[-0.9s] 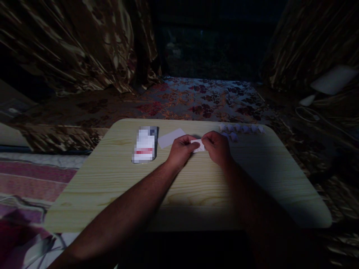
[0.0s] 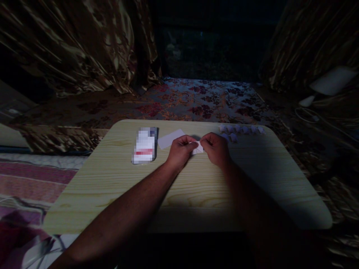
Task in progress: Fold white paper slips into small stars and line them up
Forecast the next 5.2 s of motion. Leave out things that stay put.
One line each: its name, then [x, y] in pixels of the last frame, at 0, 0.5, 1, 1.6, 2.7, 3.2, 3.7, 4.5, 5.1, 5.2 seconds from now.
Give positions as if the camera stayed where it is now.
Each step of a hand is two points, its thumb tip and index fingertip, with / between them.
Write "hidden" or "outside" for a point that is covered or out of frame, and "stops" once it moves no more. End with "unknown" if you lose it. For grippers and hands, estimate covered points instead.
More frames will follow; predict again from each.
white folded paper slip: [198, 148] [198, 149] [198, 149] [198, 148] [198, 146] [198, 145] [199, 147] [192, 142] [193, 147] [193, 147]
left hand: [199, 144]/[196, 143] [199, 144]/[196, 144] [200, 144]/[196, 144] [200, 146]/[197, 146] [201, 148]/[198, 147] [202, 147]/[198, 147] [202, 147]/[198, 146] [193, 139]/[191, 134] [195, 143]/[194, 138] [195, 143]/[194, 139]

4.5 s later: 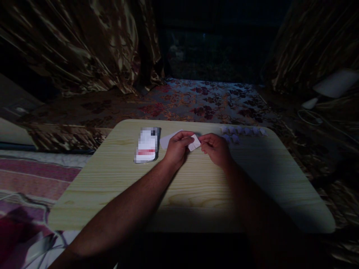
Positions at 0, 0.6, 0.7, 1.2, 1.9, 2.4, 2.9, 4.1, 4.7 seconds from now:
white folded paper slip: [194, 143] [195, 147] [195, 147] [198, 151] [200, 151] [201, 151] [202, 152] [201, 149] [199, 147]
left hand: [195, 139]/[193, 135] [197, 143]/[196, 139] [197, 144]/[196, 139] [200, 144]/[197, 141] [201, 144]/[198, 142] [202, 144]/[199, 142] [202, 145]/[199, 143] [199, 141]/[194, 138] [197, 140]/[192, 137]

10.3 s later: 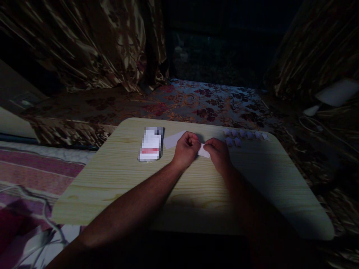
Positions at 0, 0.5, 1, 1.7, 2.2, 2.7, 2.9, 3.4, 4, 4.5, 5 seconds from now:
white folded paper slip: [204, 150] [203, 149] [203, 149] [203, 147] [202, 147] [203, 147] [204, 145] [205, 145] [199, 138] stops
left hand: [202, 144]/[197, 140] [201, 143]/[196, 139] [201, 142]/[195, 139] [200, 142]/[194, 139] [199, 141]/[194, 138] [200, 142]/[195, 139] [202, 142]/[198, 138] [203, 144]/[200, 145] [198, 138]/[194, 135] stops
right hand: [204, 147]/[204, 148] [204, 147]/[203, 148] [203, 149]/[202, 149] [203, 149]/[202, 150] [203, 148]/[202, 149] [203, 149]/[202, 149] [204, 147]/[203, 148] [204, 148]/[203, 149] [207, 142]/[206, 140] [204, 143]/[208, 138] [205, 143]/[205, 141]

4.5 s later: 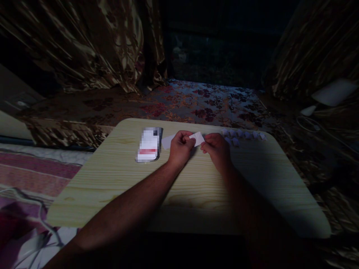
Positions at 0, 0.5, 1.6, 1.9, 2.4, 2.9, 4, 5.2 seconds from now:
white folded paper slip: [197, 139] [197, 139] [196, 140] [195, 140] [195, 140] [195, 142] [196, 141] [198, 146]
left hand: [196, 139]/[192, 136] [197, 140]/[192, 136] [200, 146]/[198, 148] [200, 145]/[198, 148] [198, 146]/[197, 148] [199, 144]/[198, 147] [204, 144]/[200, 143] [204, 145]/[200, 146]
right hand: [202, 143]/[206, 139] [203, 143]/[203, 141] [202, 145]/[201, 144] [204, 145]/[200, 145] [203, 146]/[199, 147] [202, 147]/[199, 148] [204, 145]/[204, 145] [204, 146]/[203, 145]

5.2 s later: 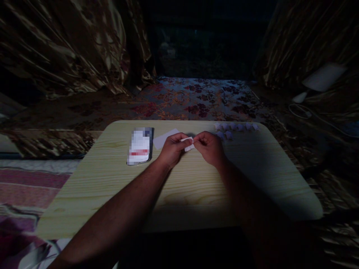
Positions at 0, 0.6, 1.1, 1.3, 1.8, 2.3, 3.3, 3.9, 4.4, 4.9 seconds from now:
left hand: [194, 141]/[190, 142] [194, 142]/[191, 143] [194, 140]/[192, 141] [194, 140]/[191, 141] [194, 140]/[192, 141] [195, 140]/[192, 141] [194, 142]/[191, 143] [194, 142]/[191, 143] [193, 139]/[190, 138] [191, 138]/[190, 134]

